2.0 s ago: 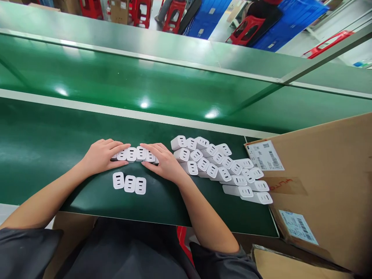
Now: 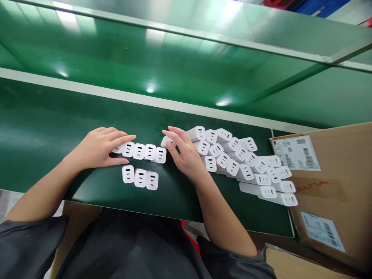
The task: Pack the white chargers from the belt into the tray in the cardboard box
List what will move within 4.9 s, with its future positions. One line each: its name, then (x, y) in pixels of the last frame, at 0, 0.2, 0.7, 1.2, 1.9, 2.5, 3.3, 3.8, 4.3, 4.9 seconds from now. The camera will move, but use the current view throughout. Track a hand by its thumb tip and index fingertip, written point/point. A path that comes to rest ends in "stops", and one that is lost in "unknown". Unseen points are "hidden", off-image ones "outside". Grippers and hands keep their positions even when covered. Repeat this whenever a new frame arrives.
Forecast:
three white chargers: (119, 148) (117, 148) (116, 147) (117, 147) (112, 146) (112, 145) (122, 145) (136, 148) (135, 151) (122, 150)
pair of white chargers: (145, 152) (145, 152) (145, 148) (166, 134) (177, 135) (185, 131) stops
white charger: (128, 150) (128, 150) (128, 147) (127, 147) (127, 148) (128, 147) (166, 136) (169, 133) stops
left hand: (129, 160)/(133, 138) (127, 159)/(132, 138) (126, 158)/(131, 138) (125, 157)/(129, 136) (112, 157)/(119, 133) (111, 155)/(112, 141) (114, 153)/(123, 135) (129, 155)/(135, 142) (127, 158)/(134, 143) (125, 161)/(133, 142)
right hand: (168, 142)/(162, 132) (155, 149)/(152, 134) (139, 153)/(134, 140) (161, 143)/(155, 124) (167, 143)/(160, 131) (116, 155)/(113, 140) (163, 142)/(158, 133) (149, 157)/(143, 146) (148, 157)/(142, 147) (147, 160)/(138, 145)

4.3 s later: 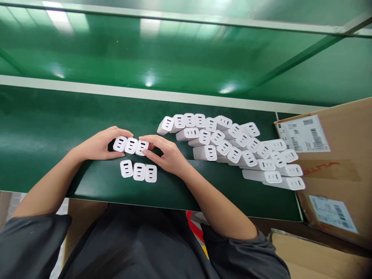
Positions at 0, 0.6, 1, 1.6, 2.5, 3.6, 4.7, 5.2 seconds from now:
three white chargers: (131, 146) (119, 146) (118, 147) (110, 145) (81, 183) (23, 247) outside outside
three white chargers: (139, 171) (139, 171) (139, 171) (139, 164) (140, 169) hidden hidden hidden
left hand: (125, 153)/(131, 138) (122, 156)/(129, 138) (129, 157)/(132, 141) (121, 153)/(122, 138) (62, 188)/(85, 161) (48, 262)/(59, 243) (78, 251)/(83, 238) unknown
right hand: (144, 151)/(139, 141) (143, 153)/(134, 139) (141, 167)/(132, 142) (132, 171)/(126, 161) (133, 183)/(125, 165) (26, 245)/(8, 259) outside outside

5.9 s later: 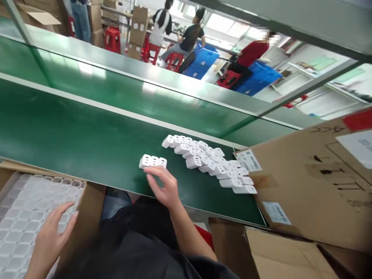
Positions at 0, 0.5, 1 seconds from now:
three white chargers: (153, 163) (156, 162) (127, 169)
left hand: (77, 213)/(76, 201) (166, 170)/(163, 156) (117, 148)/(135, 156)
right hand: (147, 177)/(142, 172) (175, 173)/(175, 164) (142, 177)/(137, 163)

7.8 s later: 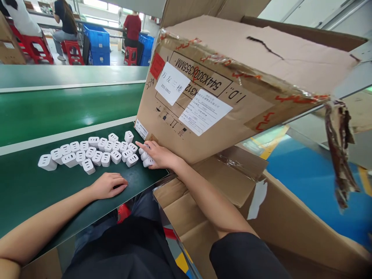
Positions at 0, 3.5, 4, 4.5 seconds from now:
left hand: (126, 186)/(127, 186) (151, 182)/(155, 176) (147, 181)/(151, 179) (115, 149)/(121, 144)

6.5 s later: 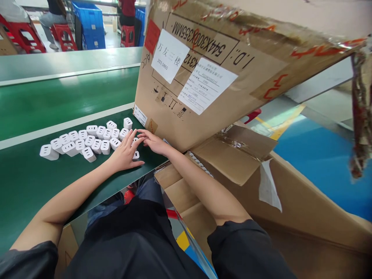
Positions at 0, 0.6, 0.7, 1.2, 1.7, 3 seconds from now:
three white chargers: (135, 149) (135, 145) (131, 143) (146, 160) (349, 228) (318, 217)
left hand: (143, 162)/(144, 139) (136, 147)/(137, 131) (122, 132)/(134, 127) (137, 141)/(152, 144) (164, 148)/(171, 150) (307, 197)/(303, 188)
right hand: (143, 141)/(136, 131) (155, 150)/(145, 135) (156, 150)/(146, 135) (156, 161)/(145, 161) outside (350, 233)/(346, 235)

